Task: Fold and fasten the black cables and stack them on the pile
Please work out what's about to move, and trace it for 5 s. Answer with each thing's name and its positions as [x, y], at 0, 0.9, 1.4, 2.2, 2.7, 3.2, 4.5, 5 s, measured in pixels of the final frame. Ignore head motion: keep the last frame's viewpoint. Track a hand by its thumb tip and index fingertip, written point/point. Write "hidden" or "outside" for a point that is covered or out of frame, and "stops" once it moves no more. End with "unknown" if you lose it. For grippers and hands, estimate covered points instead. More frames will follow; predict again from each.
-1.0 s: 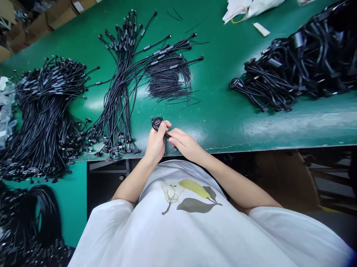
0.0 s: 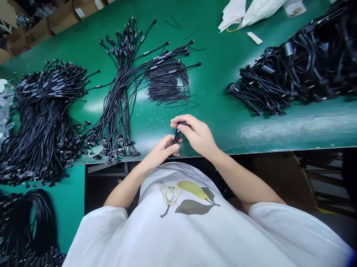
black cable: [178, 135] [177, 124] outside hidden hidden hidden hidden hidden
black cable: hidden hidden hidden hidden hidden [121, 83] [171, 135] [149, 102]
left hand: [180, 144]/[180, 143] [182, 137]/[184, 131] [168, 149]/[174, 143] [88, 116]/[92, 114] [100, 126]/[102, 124] [95, 132]/[92, 121] [83, 130]/[92, 119] [101, 122]/[113, 121]
right hand: [178, 126]/[171, 123] [178, 129]/[176, 118] outside [150, 112]/[148, 112] [124, 113]/[124, 113] [129, 71]/[132, 75] [182, 135]/[188, 135] [207, 92]/[205, 92]

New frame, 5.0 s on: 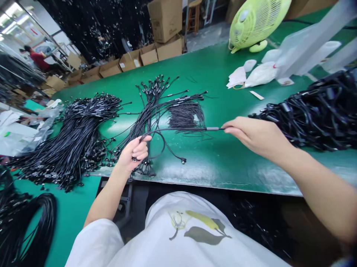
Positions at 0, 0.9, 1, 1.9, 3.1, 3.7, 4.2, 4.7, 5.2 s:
black cable: [178, 130] [170, 123] [170, 123] [185, 142] [197, 163] [199, 162] [200, 161] [197, 160] [181, 149]
left hand: [141, 138]/[149, 139] [151, 129]/[154, 126] [151, 126]/[155, 125] [180, 146]/[185, 152] [193, 153]/[204, 158] [200, 158]/[203, 167] [206, 155]/[205, 165] [199, 157]/[201, 163] [181, 149]/[182, 158]
right hand: [225, 130]/[223, 129] [220, 132]/[216, 131] [212, 137]/[210, 135] [195, 129]/[194, 141] [197, 126]/[195, 133] [199, 128]/[196, 138] [198, 127]/[198, 137] [194, 130]/[194, 140] [215, 137]/[215, 137]

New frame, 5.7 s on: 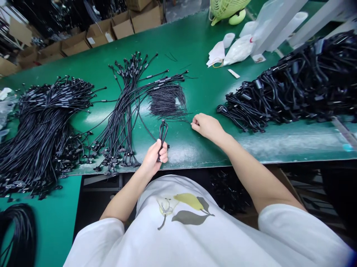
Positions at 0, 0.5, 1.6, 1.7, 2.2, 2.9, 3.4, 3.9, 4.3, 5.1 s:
black cable: [162, 138] [170, 139] [177, 140] [178, 141] [172, 141] [169, 152] [170, 142] [175, 147] [175, 137] outside
black twist tie: [189, 122] [176, 145] hidden hidden hidden hidden hidden hidden hidden hidden
left hand: [163, 137]/[165, 147] [170, 140]/[174, 139] [171, 145]/[171, 138] [171, 147]/[174, 140] [168, 136]/[173, 133] [169, 146]/[177, 147] [172, 149]/[181, 154] [177, 151]/[181, 145] [174, 144]/[177, 139] [115, 131]/[108, 125]
right hand: [193, 123]/[194, 124] [176, 146]/[173, 145] [174, 150]/[173, 150] [174, 151]/[174, 152] [171, 141]/[173, 146] [171, 151]/[172, 156] [176, 144]/[179, 151] [173, 150]/[178, 158] [187, 144]/[183, 138] outside

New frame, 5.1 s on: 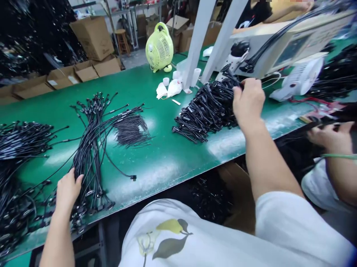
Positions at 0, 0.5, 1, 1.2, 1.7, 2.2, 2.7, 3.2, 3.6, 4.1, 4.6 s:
black cable: hidden hidden hidden hidden [72, 165] outside [104, 187] [75, 158] [111, 179] [117, 178] [125, 184]
left hand: [79, 173]/[71, 168] [74, 180]/[77, 166] [51, 189]/[50, 181] [56, 178]/[56, 176] [56, 203]/[62, 187] outside [79, 202]/[92, 188] [23, 195]/[40, 186] [110, 191]/[120, 191] [119, 179]/[126, 182] [125, 187]/[141, 194]

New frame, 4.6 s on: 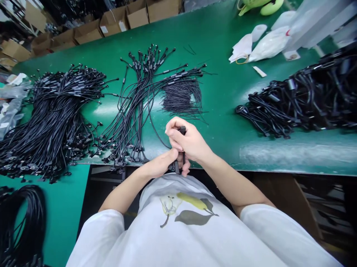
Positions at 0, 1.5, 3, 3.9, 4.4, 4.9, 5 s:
black cable: [181, 148] [156, 129] [179, 147] [170, 130] [178, 137] [173, 147] [173, 151]
black twist tie: hidden hidden hidden [199, 118] [183, 140] hidden hidden
left hand: [181, 150]/[189, 163] [157, 128]/[161, 131] [182, 146]/[179, 151] [168, 133]/[167, 140] [181, 140]/[182, 136] [177, 146]/[175, 154] [178, 148]/[174, 154]
right hand: [168, 128]/[170, 132] [163, 144]/[159, 143] [182, 142]/[179, 137] [207, 118]/[208, 119] [183, 141]/[180, 141] [176, 146]/[176, 147] [176, 148]/[177, 148]

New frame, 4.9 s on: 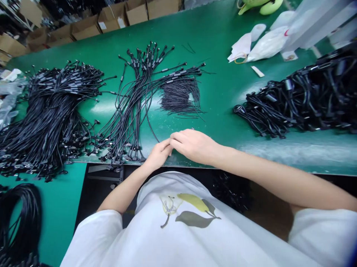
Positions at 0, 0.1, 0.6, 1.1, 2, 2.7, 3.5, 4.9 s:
black cable: [170, 145] [170, 149] [175, 147] [180, 146] [175, 133] [171, 142] [183, 144] hidden
left hand: [175, 145]/[173, 152] [176, 146]/[171, 152] [178, 154]/[175, 156] [177, 151]/[182, 150] [170, 122]/[180, 133] unknown
right hand: [174, 144]/[174, 145] [174, 146]/[174, 147] [180, 148]/[182, 152] [179, 151]/[183, 153] [177, 132]/[180, 141] [177, 139]/[182, 148] [189, 141]/[192, 142] unknown

